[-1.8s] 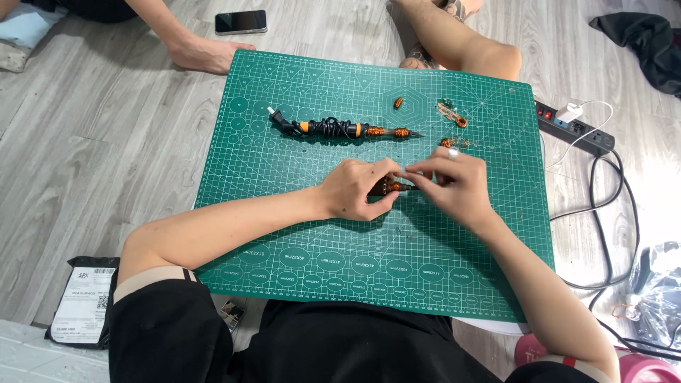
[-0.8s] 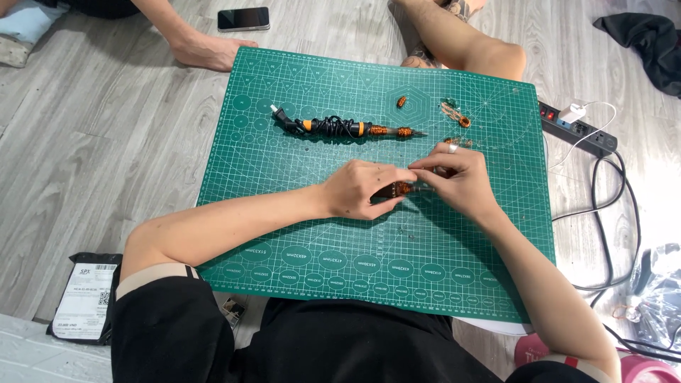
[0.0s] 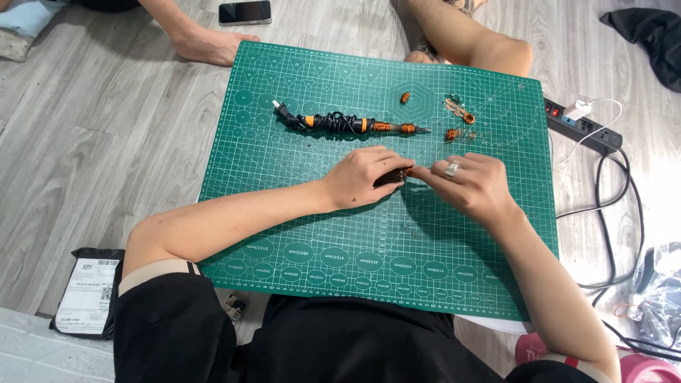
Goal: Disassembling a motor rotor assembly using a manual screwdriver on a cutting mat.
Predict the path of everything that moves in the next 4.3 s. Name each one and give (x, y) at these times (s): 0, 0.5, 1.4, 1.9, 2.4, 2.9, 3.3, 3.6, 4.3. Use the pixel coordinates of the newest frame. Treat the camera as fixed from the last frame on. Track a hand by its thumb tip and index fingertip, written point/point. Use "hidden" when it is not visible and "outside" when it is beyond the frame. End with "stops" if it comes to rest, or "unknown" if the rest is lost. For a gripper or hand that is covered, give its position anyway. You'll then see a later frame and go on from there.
motor rotor with copper windings: (390, 177) (392, 169) (387, 160) (388, 161) (394, 181) (389, 168) (396, 181) (392, 169) (393, 174)
left hand: (401, 180)/(415, 162) (407, 178)/(420, 155) (402, 166)/(410, 145) (406, 164)/(412, 147) (410, 183)/(426, 172) (401, 169)/(411, 156) (411, 183)/(427, 169) (410, 172)/(415, 160) (410, 176)/(409, 163)
right hand: (424, 163)/(422, 174) (423, 164)/(420, 159) (423, 167)/(418, 166) (415, 171)/(414, 171) (424, 169)/(422, 165) (420, 163)/(419, 165) (423, 162)/(430, 162) (421, 164)/(420, 163) (422, 161)/(413, 163)

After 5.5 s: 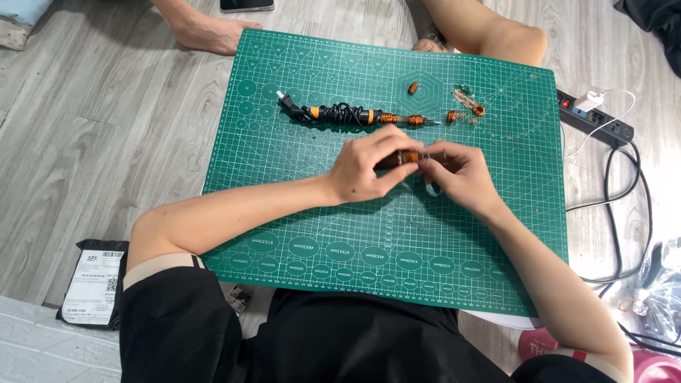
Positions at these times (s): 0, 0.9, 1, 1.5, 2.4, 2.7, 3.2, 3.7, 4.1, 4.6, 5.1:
motor rotor with copper windings: (392, 161) (398, 159) (399, 160) (398, 161) (397, 157) (403, 152) (398, 150) (395, 148) (395, 133) (389, 124) (386, 118)
left hand: (417, 163)/(420, 152) (410, 158)/(424, 141) (412, 162)/(423, 141) (414, 164)/(428, 140) (405, 156)/(426, 154) (414, 145)/(425, 138) (411, 141)/(412, 133) (405, 135)/(409, 125) (399, 119)/(404, 110) (394, 108)/(399, 99) (383, 93)/(388, 90)
right hand: (423, 162)/(417, 157) (421, 159)/(416, 156) (421, 157)/(418, 156) (423, 162)/(425, 158) (424, 167)/(417, 161) (432, 163)/(424, 162) (422, 174)/(419, 180) (400, 188)/(395, 185) (405, 176)/(403, 170) (441, 153)/(441, 154) (437, 158)/(434, 161)

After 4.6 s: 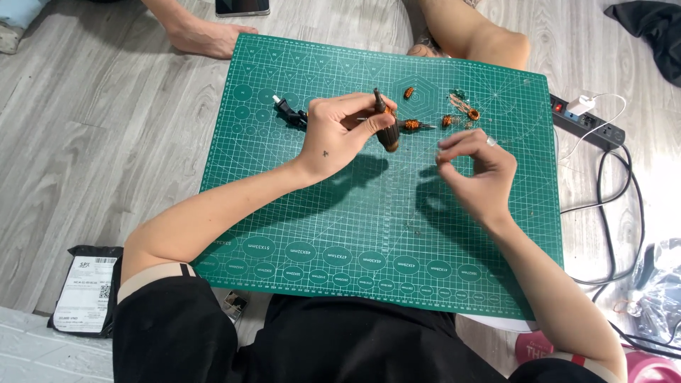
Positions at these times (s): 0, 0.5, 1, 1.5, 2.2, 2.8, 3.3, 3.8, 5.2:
motor rotor with copper windings: (387, 129) (384, 122) (380, 112) (375, 109) (376, 112) (365, 97) (364, 91) (373, 115) (381, 149)
left hand: (392, 113)/(396, 104) (381, 98)/(386, 95) (365, 82)/(372, 81) (363, 81)/(375, 89) (376, 97)/(383, 90) (345, 72)/(357, 74) (341, 67)/(356, 72) (380, 94)/(382, 88) (397, 150)/(406, 139)
right hand: (438, 157)/(438, 158) (434, 162)/(431, 165) (401, 206)/(400, 195) (429, 187)/(443, 203) (479, 158)/(484, 167) (427, 178)/(433, 189) (441, 188)/(446, 197) (510, 162)/(512, 175) (434, 169)/(431, 142)

